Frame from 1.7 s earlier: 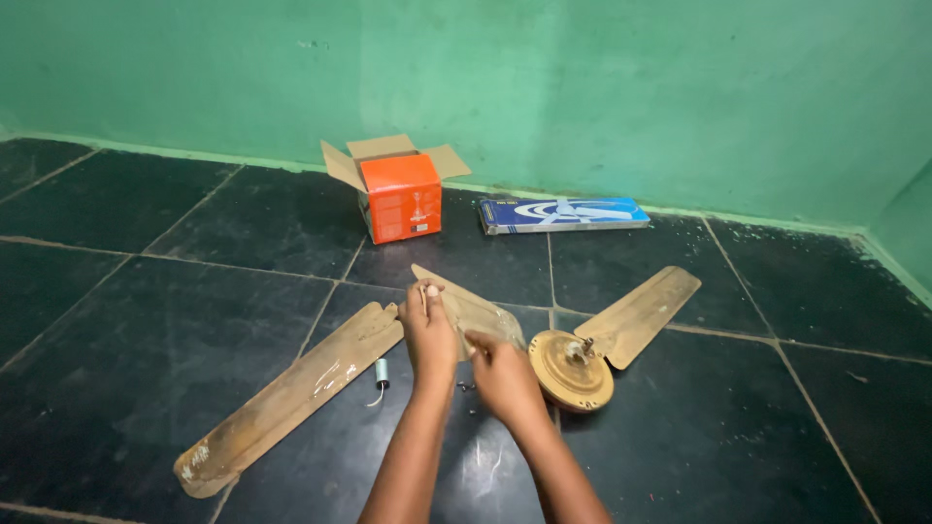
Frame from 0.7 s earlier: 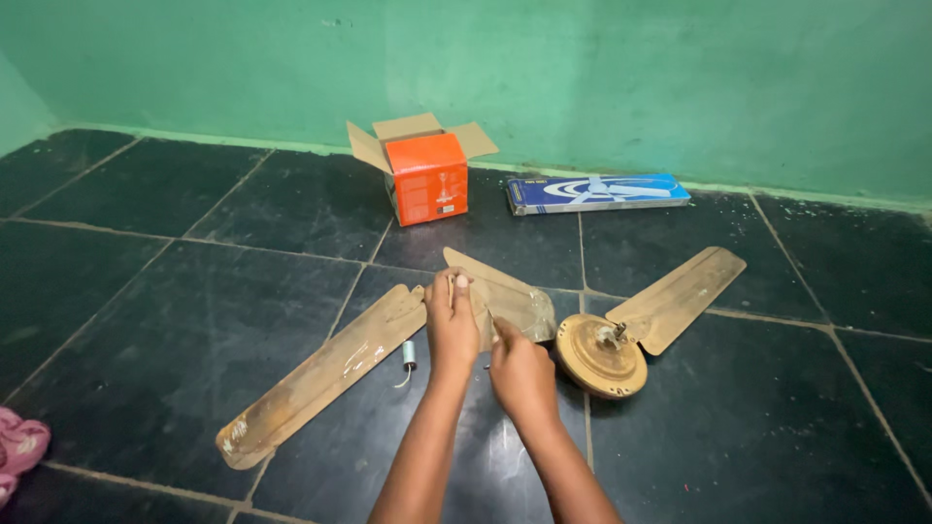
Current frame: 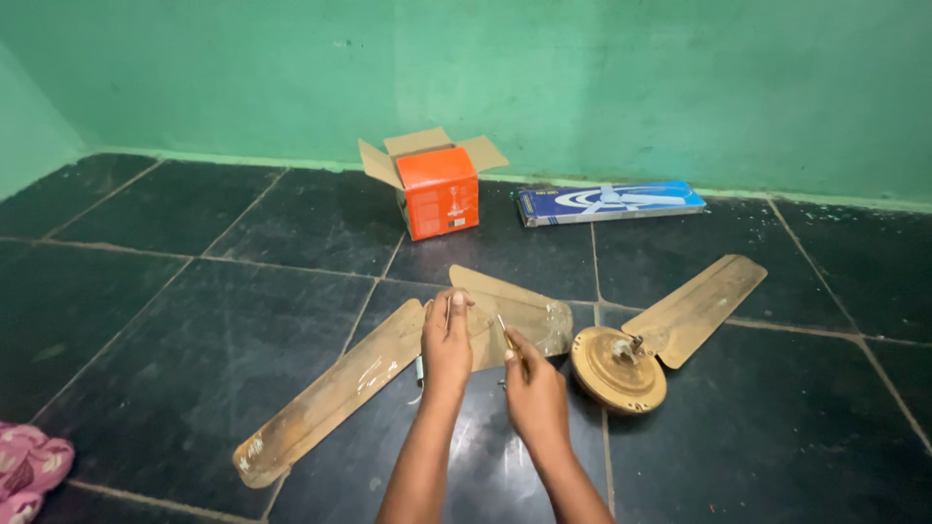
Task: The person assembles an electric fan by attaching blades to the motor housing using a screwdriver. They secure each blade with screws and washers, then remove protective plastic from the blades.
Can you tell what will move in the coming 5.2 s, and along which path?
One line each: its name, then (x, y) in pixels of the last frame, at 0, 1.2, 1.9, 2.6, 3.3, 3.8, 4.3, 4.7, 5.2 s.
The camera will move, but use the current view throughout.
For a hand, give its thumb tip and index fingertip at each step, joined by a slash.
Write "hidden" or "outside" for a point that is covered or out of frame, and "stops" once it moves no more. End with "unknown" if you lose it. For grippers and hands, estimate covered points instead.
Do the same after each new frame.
small yellow screwdriver: (508, 336) (488, 344) (488, 349) (485, 351) (477, 357) (491, 343) (477, 355) (475, 358) (559, 392)
left hand: (456, 294)/(468, 303) (456, 299)/(466, 306) (465, 299)/(470, 302) (460, 302)/(465, 303) (458, 306)/(464, 308) (459, 306)/(466, 311) (458, 307)/(465, 309) (455, 309)/(466, 306) (426, 316)/(418, 297)
right hand: (508, 355)/(508, 333) (495, 368)/(494, 343) (497, 365)/(495, 343) (491, 367)/(491, 343) (487, 373)/(485, 349) (491, 366)/(491, 342) (487, 369)/(486, 341) (485, 380)/(483, 351) (563, 410)/(562, 386)

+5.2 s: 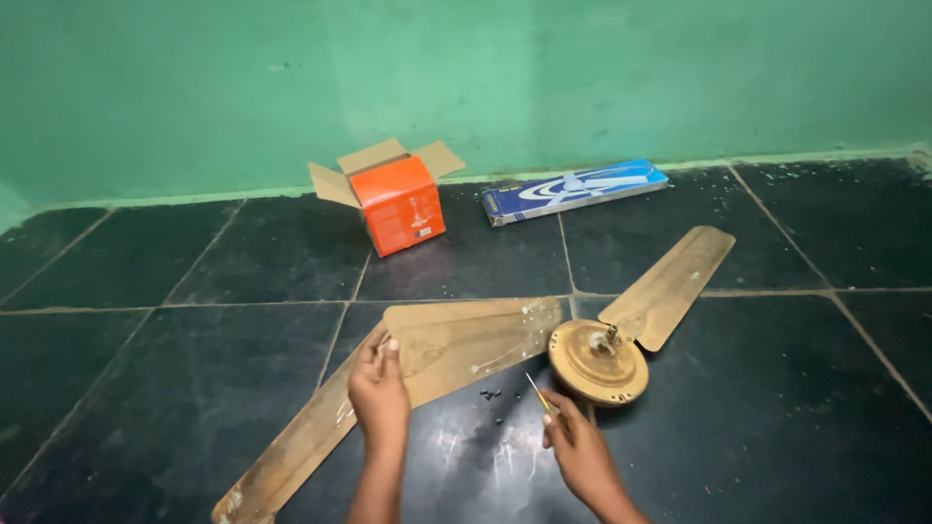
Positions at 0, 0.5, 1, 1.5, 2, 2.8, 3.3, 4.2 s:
tan fan blade with white paint spots: (466, 345) (435, 307) (455, 320) (465, 318) (534, 301) (527, 436) (496, 438) (509, 421)
small yellow screwdriver: (543, 400) (590, 419) (582, 413) (587, 403) (728, 391) (694, 417) (639, 397) (674, 391)
left hand: (391, 342)/(382, 323) (364, 334)/(351, 315) (392, 323)/(377, 306) (393, 326)/(382, 317) (405, 316)/(408, 302) (367, 429)/(366, 433) (360, 460)/(353, 464) (558, 465)/(545, 386)
right hand: (549, 419)/(546, 394) (593, 436)/(590, 413) (584, 430)/(581, 409) (589, 419)/(584, 397) (713, 394)/(711, 394) (679, 428)/(673, 421) (627, 406)/(621, 391) (660, 393)/(672, 372)

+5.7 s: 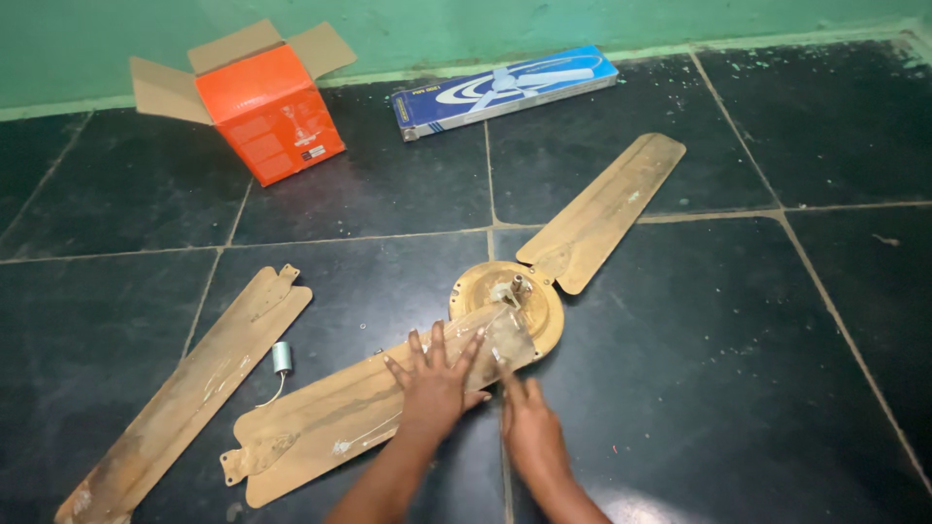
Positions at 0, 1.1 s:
small yellow screwdriver: (504, 373) (524, 343)
right hand: (511, 394)/(511, 363) (524, 378)/(524, 347)

